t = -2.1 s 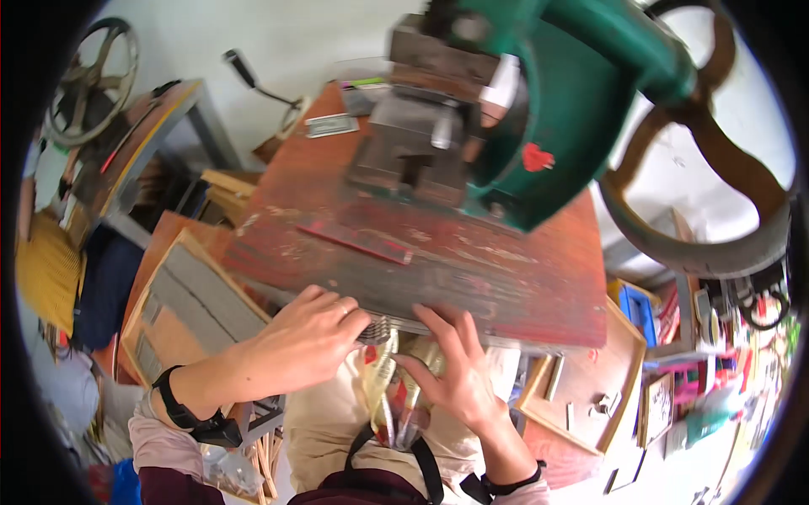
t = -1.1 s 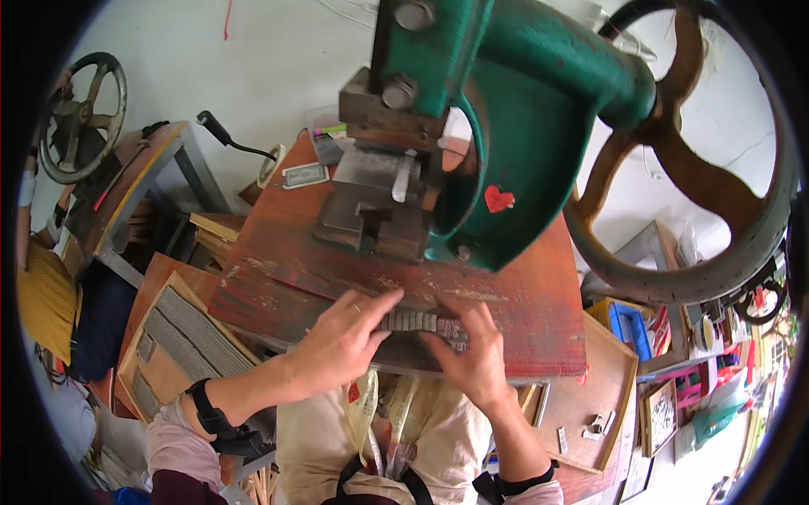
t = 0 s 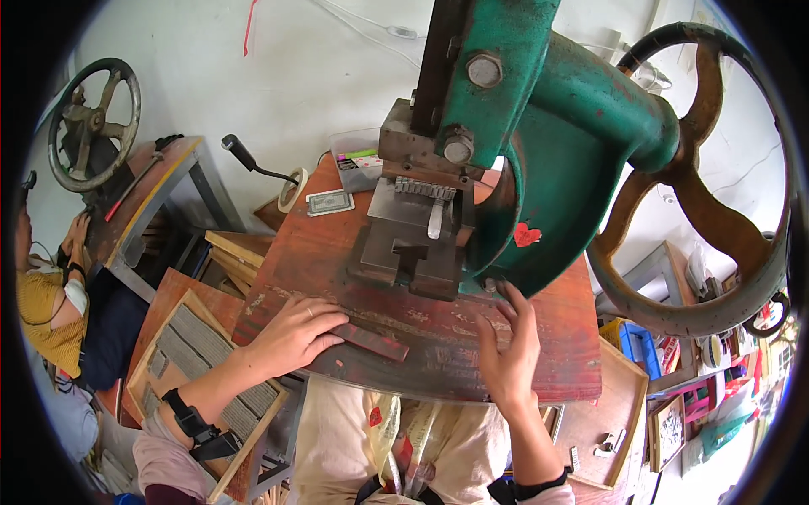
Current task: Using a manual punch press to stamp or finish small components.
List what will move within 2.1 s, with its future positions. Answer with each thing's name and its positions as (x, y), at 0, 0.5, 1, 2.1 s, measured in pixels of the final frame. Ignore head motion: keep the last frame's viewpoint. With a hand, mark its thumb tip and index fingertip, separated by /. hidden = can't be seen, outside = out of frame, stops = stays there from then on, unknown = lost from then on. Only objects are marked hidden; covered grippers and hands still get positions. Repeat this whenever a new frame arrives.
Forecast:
flat red bar: (358, 336) (400, 192) (403, 192) (412, 194)
left hand: (335, 340)/(343, 315) (393, 197)/(369, 176) (394, 200)/(383, 181) (409, 199)/(346, 180)
right hand: (480, 321)/(508, 284) (517, 351)/(523, 341) (514, 351)/(516, 345) unknown

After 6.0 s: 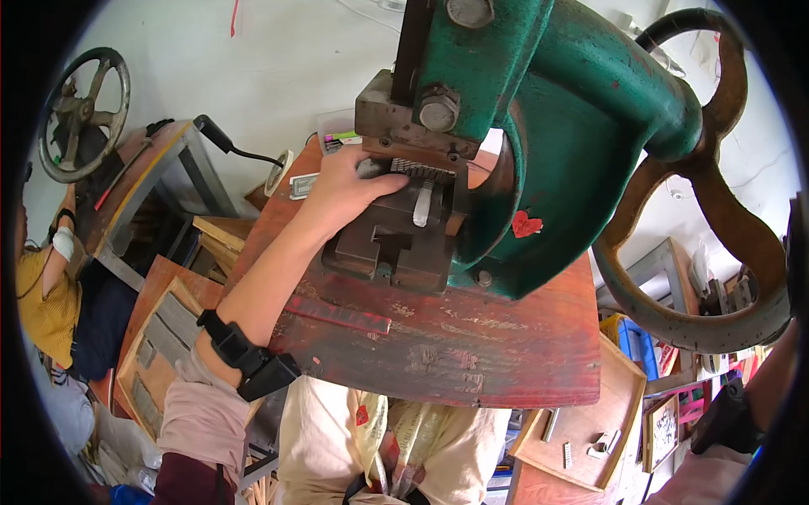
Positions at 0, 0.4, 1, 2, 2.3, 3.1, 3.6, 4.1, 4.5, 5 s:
bunch of metal watch bands: (420, 170) (364, 200) (393, 430) (419, 482) (421, 484) hidden hidden hidden hidden hidden
bunch of metal watch bands: hidden hidden hidden hidden hidden (139, 361) (149, 352) (152, 353) (154, 354) (158, 367)
left hand: (404, 173)/(401, 155) (349, 228)/(326, 220) (376, 443)/(357, 451) (405, 492)/(392, 501) (413, 491)/(399, 500) (169, 385)/(164, 383) (154, 364)/(147, 355) (160, 366)/(152, 358) (166, 367)/(159, 360) (168, 382)/(164, 370)

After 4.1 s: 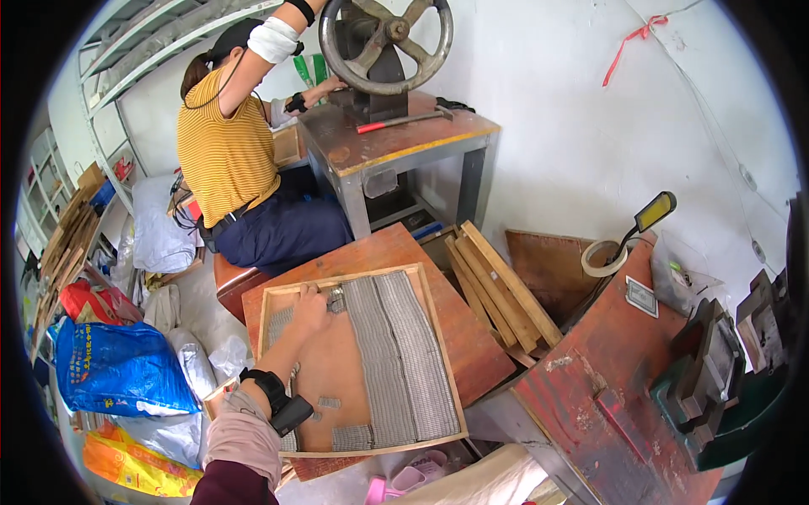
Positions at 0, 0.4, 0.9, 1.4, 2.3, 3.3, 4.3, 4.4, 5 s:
flat red bar: (624, 424) (624, 424) (624, 424) (624, 424) hidden (674, 408) (715, 342) stops
bunch of metal watch bands: (334, 300) (337, 304) (371, 346) (646, 492) (702, 426) (732, 348) stops
left hand: (330, 316)/(326, 302) (336, 322)/(332, 310) (365, 363)/(365, 346) (610, 487)/(625, 474) (670, 422)/(712, 370) (640, 400)/(662, 379) (703, 344)/(702, 311) (703, 345)/(702, 311) (709, 348)/(706, 319)
right hand: outside outside outside (627, 503)/(671, 469) (686, 448)/(728, 418) (677, 479)/(716, 460) (648, 497)/(668, 487) stops

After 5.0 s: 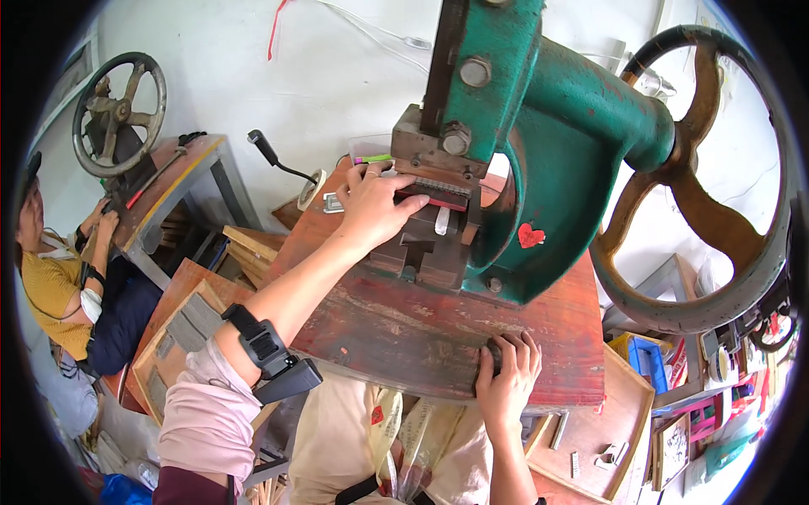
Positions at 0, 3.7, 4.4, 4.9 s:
flat red bar: (423, 193) (356, 306) (370, 295) (370, 295)
bunch of metal watch bands: (441, 186) (441, 186) (441, 191) (358, 296)
left hand: (424, 202)/(410, 181) (352, 308)/(343, 277) (437, 200)/(426, 178) (368, 316)/(346, 301)

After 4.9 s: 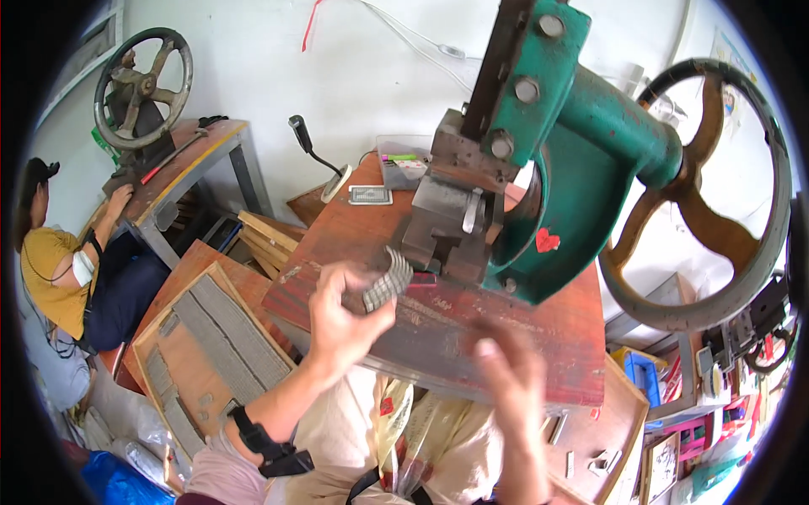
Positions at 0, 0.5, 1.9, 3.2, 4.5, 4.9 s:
bunch of metal watch bands: (386, 283) (425, 408) (442, 452) (411, 413) hidden hidden
left hand: (389, 304)/(370, 288) (411, 419)/(401, 415) (427, 457)/(421, 461) (391, 393)/(418, 397) (307, 395)/(302, 391) (178, 343)/(169, 335)
right hand: (483, 342)/(487, 315) (447, 383)/(447, 361) (482, 424)/(462, 406) (471, 421)/(453, 403) (439, 446)/(437, 428) (448, 449)/(453, 434)

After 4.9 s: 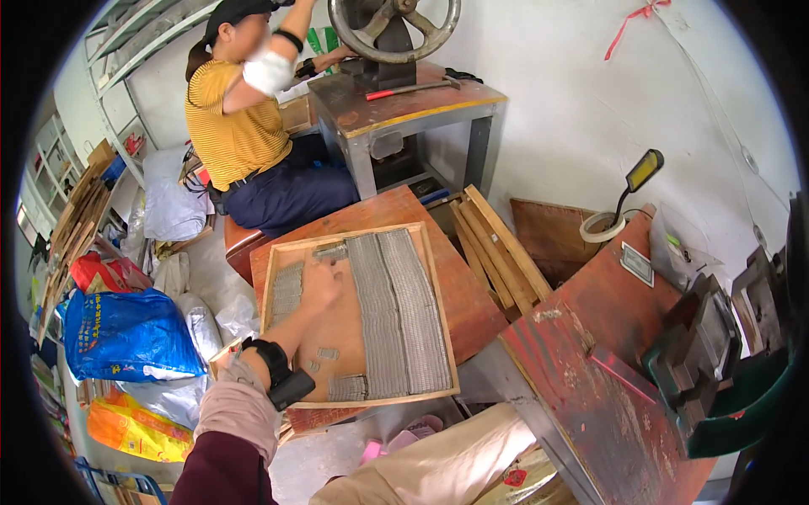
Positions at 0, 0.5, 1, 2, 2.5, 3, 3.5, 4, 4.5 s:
flat red bar: (623, 374) (623, 374) (623, 374) (623, 374) (623, 374) (623, 374) (623, 374) (658, 391) (706, 310)
bunch of metal watch bands: (332, 254) (344, 251) (342, 270) (642, 470) (644, 465) (729, 343) (726, 328) (736, 333) (736, 333)
left hand: (337, 274)/(332, 261) (343, 262)/(337, 245) (340, 274)/(338, 265) (610, 465)/(649, 436) (612, 457)/(645, 436) (711, 332)/(723, 258) (654, 316)/(661, 278) (639, 370)/(661, 361) (700, 312)/(694, 281)
right hand: outside outside outside (624, 478)/(663, 449) (624, 477)/(659, 452) (715, 364)/(754, 352) (727, 339)/(753, 335) (646, 477)/(666, 468) (641, 473)/(650, 468)

